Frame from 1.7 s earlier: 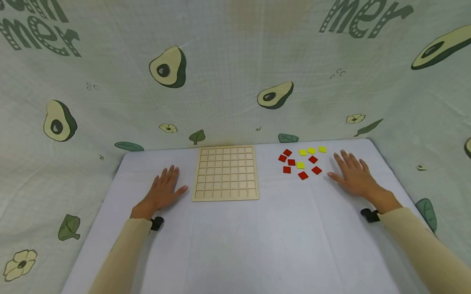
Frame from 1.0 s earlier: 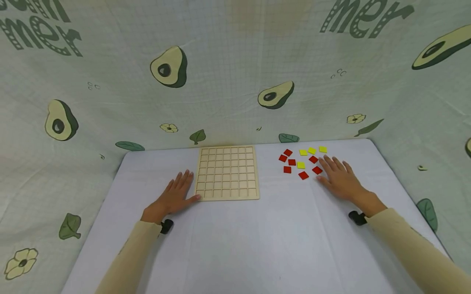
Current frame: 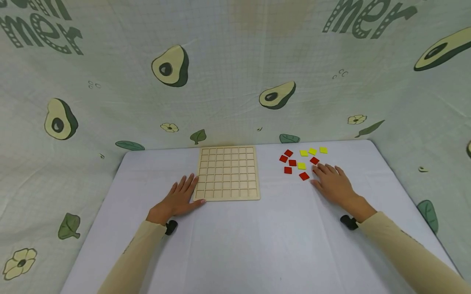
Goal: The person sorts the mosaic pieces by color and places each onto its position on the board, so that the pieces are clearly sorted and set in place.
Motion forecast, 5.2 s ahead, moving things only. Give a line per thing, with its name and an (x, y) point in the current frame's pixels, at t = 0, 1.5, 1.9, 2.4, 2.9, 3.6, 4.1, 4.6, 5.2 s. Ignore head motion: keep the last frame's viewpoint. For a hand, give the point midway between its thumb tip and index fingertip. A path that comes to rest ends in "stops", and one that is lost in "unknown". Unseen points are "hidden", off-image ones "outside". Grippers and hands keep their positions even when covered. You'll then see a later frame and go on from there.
red square mosaic tile: hidden hidden (272, 166) (252, 169) (232, 170) (209, 169) (204, 168) stops
right hand: (317, 177) (299, 169) (274, 168) (253, 171) (232, 172) (207, 171) (202, 171) stops

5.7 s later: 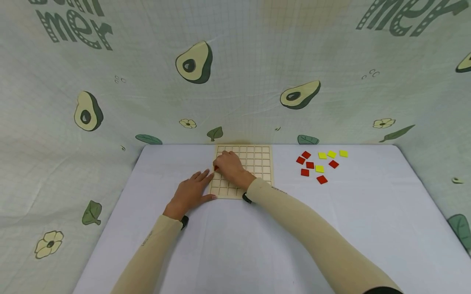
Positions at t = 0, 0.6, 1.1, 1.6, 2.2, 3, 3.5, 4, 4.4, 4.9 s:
right hand: (215, 170) (216, 170) (218, 172) (243, 179) (294, 182) (337, 178) (345, 177) (335, 181) (327, 181) (324, 182)

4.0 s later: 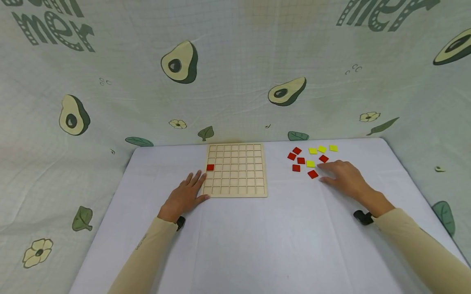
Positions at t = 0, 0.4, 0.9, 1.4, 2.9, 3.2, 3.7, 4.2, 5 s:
red square mosaic tile: (313, 174) (313, 174) (312, 174) (312, 176) (264, 169) (265, 169) (253, 170) (230, 171) (216, 165)
right hand: (325, 175) (317, 176) (314, 177) (315, 179) (266, 171) (266, 171) (253, 172) (228, 172) (215, 167)

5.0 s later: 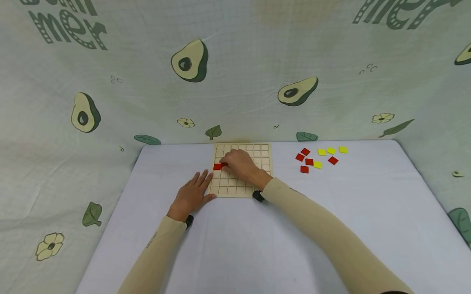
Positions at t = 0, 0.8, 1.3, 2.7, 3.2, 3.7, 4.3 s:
right hand: (222, 167) (224, 168) (225, 169) (282, 169) (304, 171) (307, 173) (307, 175)

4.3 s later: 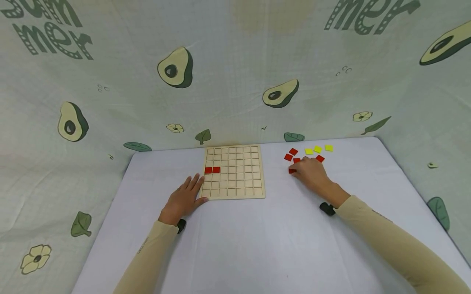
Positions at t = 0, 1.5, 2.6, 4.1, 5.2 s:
red square mosaic tile: (292, 171) (268, 167) (237, 167) (223, 169) (223, 169)
right hand: (294, 173) (270, 168) (237, 169) (223, 170) (232, 165)

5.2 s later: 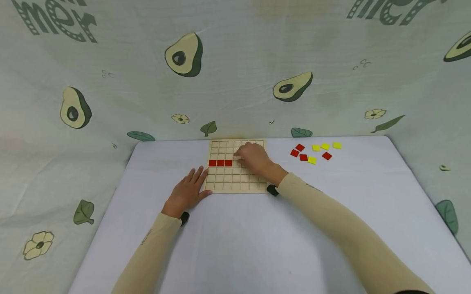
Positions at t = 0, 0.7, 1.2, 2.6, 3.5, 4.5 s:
red square mosaic tile: (303, 158) (303, 158) (303, 159) (294, 160) (268, 160) (242, 164)
right hand: (238, 160) (293, 158) (304, 161) (299, 162) (270, 161) (243, 165)

